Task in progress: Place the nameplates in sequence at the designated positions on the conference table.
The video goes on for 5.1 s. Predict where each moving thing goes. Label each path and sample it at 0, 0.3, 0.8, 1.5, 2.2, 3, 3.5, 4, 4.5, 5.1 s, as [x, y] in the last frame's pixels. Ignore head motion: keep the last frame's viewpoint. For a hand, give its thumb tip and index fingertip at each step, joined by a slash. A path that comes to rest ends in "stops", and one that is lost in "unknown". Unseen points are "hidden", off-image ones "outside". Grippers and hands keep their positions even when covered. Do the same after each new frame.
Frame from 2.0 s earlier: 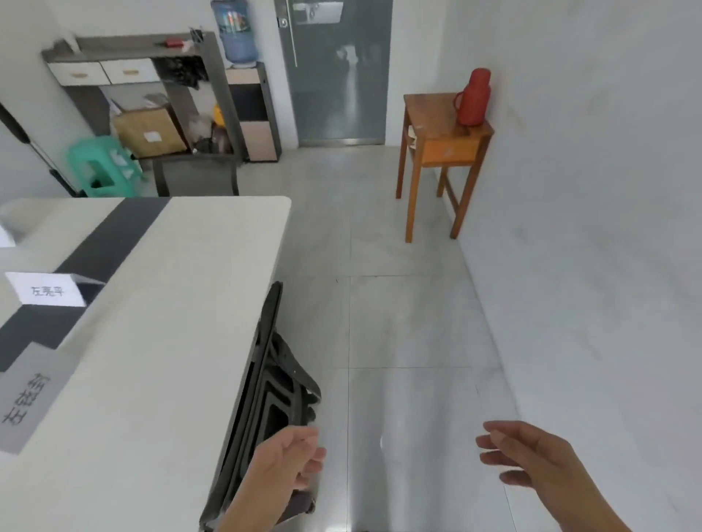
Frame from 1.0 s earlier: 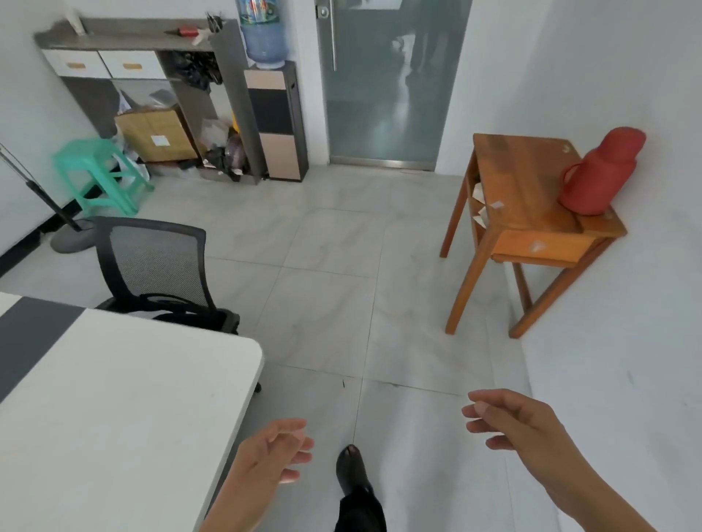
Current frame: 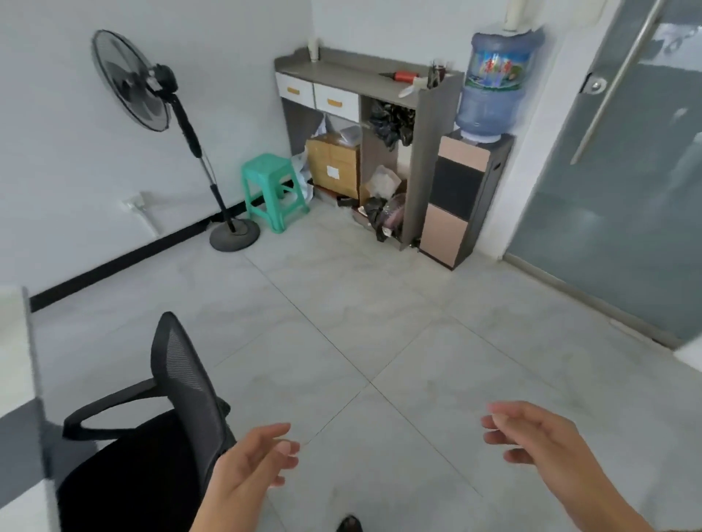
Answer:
left hand: [283, 451]/[295, 435] [264, 337]/[270, 329] [219, 215]/[221, 222] [101, 218]/[103, 217] outside outside outside outside outside outside
right hand: [498, 418]/[486, 414] [406, 297]/[399, 296] [326, 204]/[321, 204] [161, 171]/[159, 173] [4, 189]/[4, 193] outside outside outside outside outside

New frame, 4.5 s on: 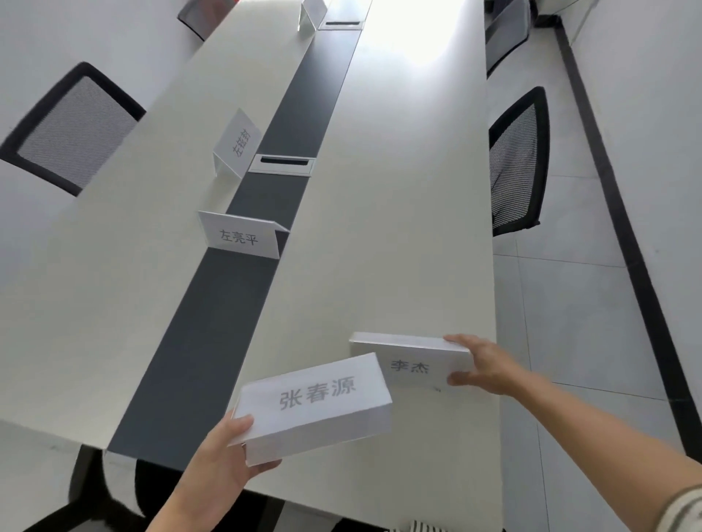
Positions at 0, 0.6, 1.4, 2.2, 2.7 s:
white folded nameplate 张春源: [315, 404] [294, 375] [592, 359] [596, 110] [495, 117]
white folded nameplate 李杰: [410, 363] [409, 335] outside outside [610, 49]
left hand: [258, 426]/[281, 400] [229, 409]/[260, 379] [568, 382]/[573, 359] [607, 100]/[576, 117] [506, 106]/[497, 115]
right hand: [446, 384]/[446, 338] [444, 342]/[448, 336] outside outside [636, 49]/[622, 59]

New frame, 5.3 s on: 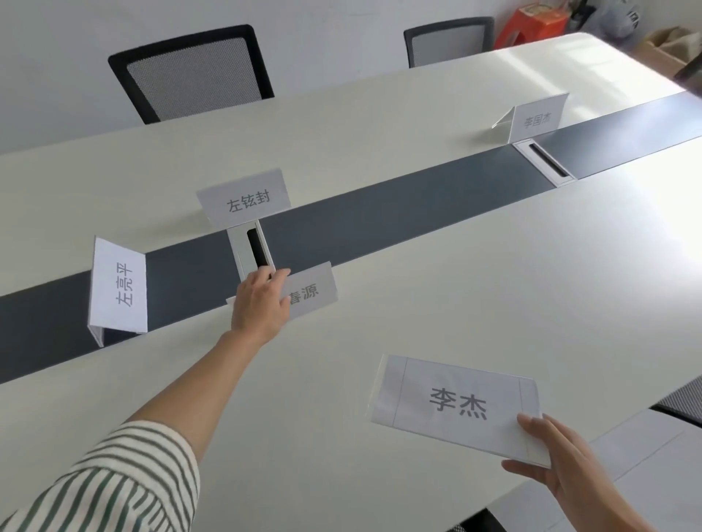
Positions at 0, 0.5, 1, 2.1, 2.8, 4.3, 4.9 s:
white folded nameplate 李杰: [458, 407] [668, 508] outside outside outside [623, 178] [657, 175]
left hand: [286, 298]/[284, 274] [586, 434]/[560, 415] outside outside outside/[692, 202] [619, 180]/[608, 157] outside
right hand: [509, 423]/[496, 423] outside outside outside outside outside outside

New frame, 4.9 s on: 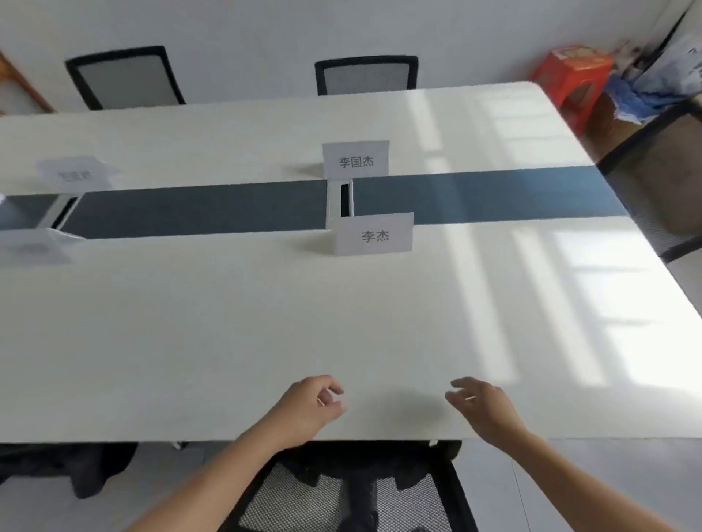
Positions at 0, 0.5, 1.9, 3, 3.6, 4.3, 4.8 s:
left hand: [346, 402]/[346, 394] outside outside outside outside outside outside
right hand: [447, 396]/[450, 387] outside outside outside outside outside outside

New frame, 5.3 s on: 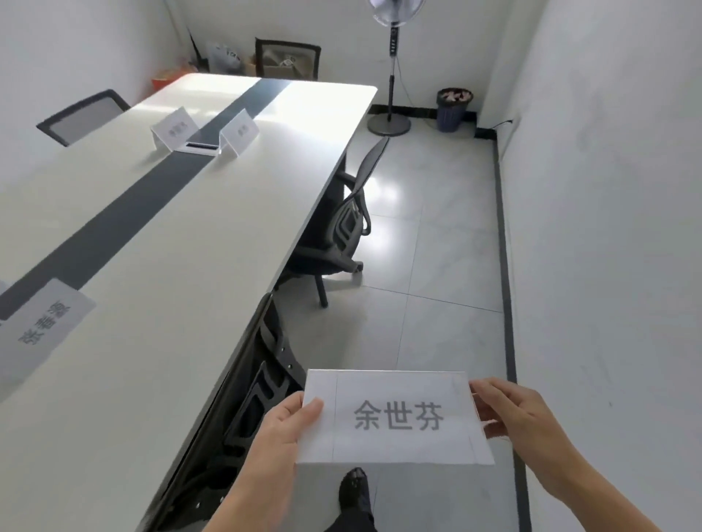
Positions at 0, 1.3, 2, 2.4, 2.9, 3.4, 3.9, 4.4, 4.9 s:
white folded nameplate 余世芬: [396, 417] [456, 98] [456, 45] [416, 44] [381, 15] [339, 15] [289, 8] [255, 17] [262, 13]
left hand: [325, 407]/[340, 410] [441, 74]/[441, 81] [443, 29]/[446, 30] [406, 29]/[407, 32] outside/[373, 4] [333, 4]/[333, 5] outside/[283, 1] [260, 11]/[258, 13] [272, 5]/[271, 11]
right hand: [477, 383]/[456, 395] [525, 98]/[520, 101] [505, 40]/[502, 43] [458, 27]/[456, 29] [414, 13]/[413, 14] [351, 1]/[351, 3] [295, 6]/[296, 8] [240, 16]/[242, 17] [244, 16]/[241, 19]

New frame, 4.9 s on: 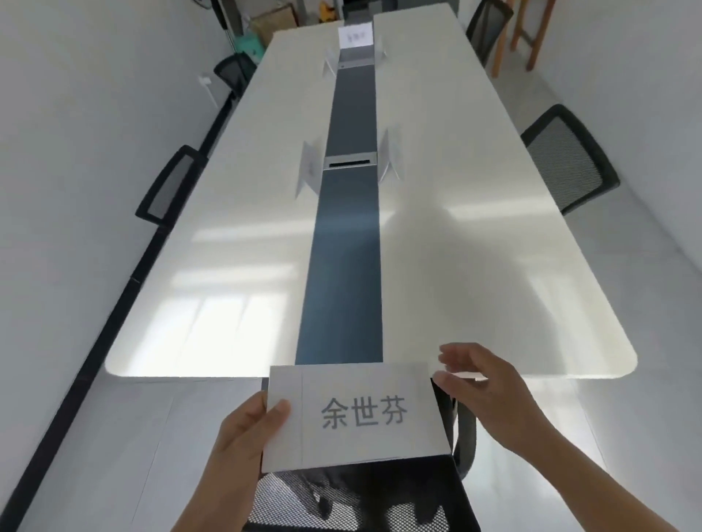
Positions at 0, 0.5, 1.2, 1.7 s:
white folded nameplate 余世芬: [358, 416] [329, 298] [334, 220] [335, 224]
left hand: [289, 405]/[303, 401] [293, 277]/[300, 282] [295, 306]/[288, 295] [294, 307]/[288, 295]
right hand: [433, 377]/[436, 355] [333, 297]/[344, 293] [337, 213]/[343, 206] [343, 216]/[344, 210]

